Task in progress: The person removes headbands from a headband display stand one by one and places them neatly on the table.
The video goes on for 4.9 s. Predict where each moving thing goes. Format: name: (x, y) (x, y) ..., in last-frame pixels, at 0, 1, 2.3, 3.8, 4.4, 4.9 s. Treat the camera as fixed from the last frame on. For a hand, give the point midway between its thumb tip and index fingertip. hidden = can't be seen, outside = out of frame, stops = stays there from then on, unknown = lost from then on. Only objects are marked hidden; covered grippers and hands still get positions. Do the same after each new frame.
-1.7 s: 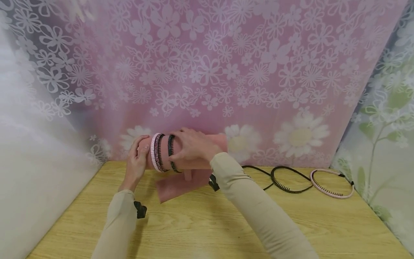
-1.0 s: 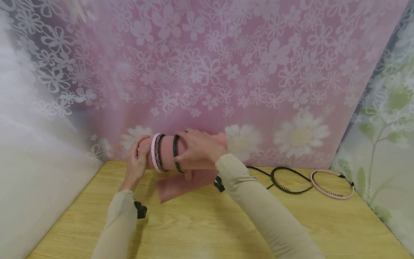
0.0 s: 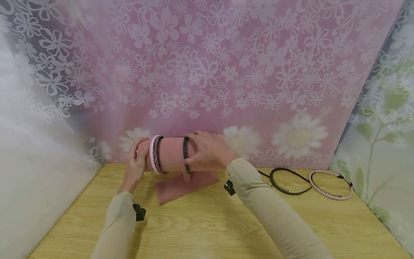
black toothed headband: (186, 155) (194, 155) (205, 154) (215, 154) (221, 153) (223, 151)
right hand: (190, 148) (197, 148) (208, 148) (217, 148) (222, 147) (225, 148)

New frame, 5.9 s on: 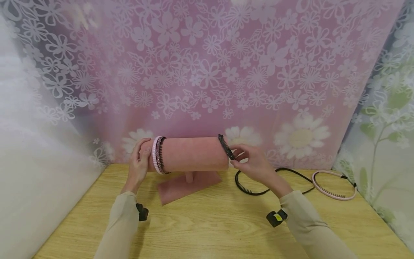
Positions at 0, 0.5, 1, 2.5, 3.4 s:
black toothed headband: (226, 148) (240, 150) (259, 155) (299, 183) (322, 203)
right hand: (234, 155) (247, 161) (264, 168) (301, 200) (323, 218)

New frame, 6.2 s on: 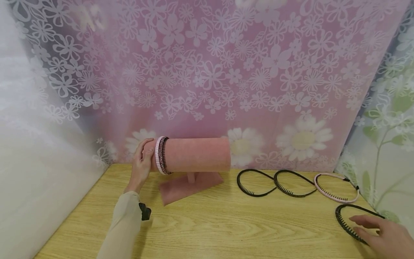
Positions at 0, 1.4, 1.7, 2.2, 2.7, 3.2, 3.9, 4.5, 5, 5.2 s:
right hand: (354, 223) (300, 178) (291, 173) (275, 165) (260, 156) (243, 148) (217, 145) (199, 146) (184, 144) (180, 143)

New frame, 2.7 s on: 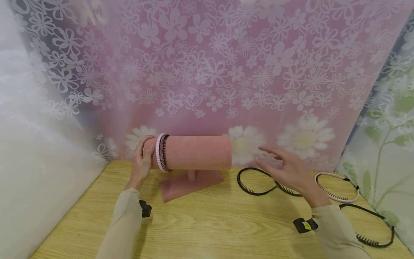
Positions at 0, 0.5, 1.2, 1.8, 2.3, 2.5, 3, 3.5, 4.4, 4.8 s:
dark headband with pinkish beads: (163, 153) (163, 153) (163, 153) (163, 153) (163, 153) (163, 153) (163, 153) (163, 152) (166, 153) (172, 152)
right hand: (262, 155) (244, 146) (218, 143) (200, 144) (185, 141) (181, 141) (173, 141) (166, 143) (169, 145) (175, 144)

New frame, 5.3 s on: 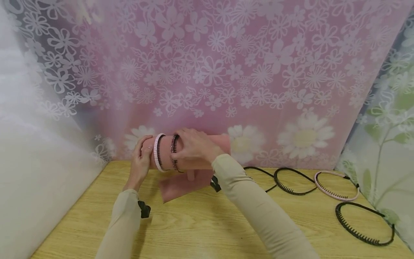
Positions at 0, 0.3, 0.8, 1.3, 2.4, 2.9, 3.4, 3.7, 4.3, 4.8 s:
dark headband with pinkish beads: (175, 153) (177, 152) (183, 153) (188, 153) (193, 153) (198, 153) (204, 152) (207, 152) (213, 152) (218, 151)
right hand: (178, 145) (180, 145) (186, 145) (191, 145) (196, 145) (201, 145) (207, 145) (210, 145) (216, 145) (221, 145)

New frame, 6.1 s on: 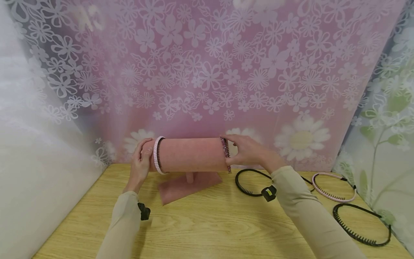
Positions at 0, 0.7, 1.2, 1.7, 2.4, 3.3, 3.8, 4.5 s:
dark headband with pinkish beads: (226, 153) (226, 152) (227, 152) (231, 149) (245, 155) (265, 170) (274, 179) (284, 189)
right hand: (227, 147) (230, 153) (232, 155) (235, 157) (245, 164) (260, 180) (268, 189) (277, 200)

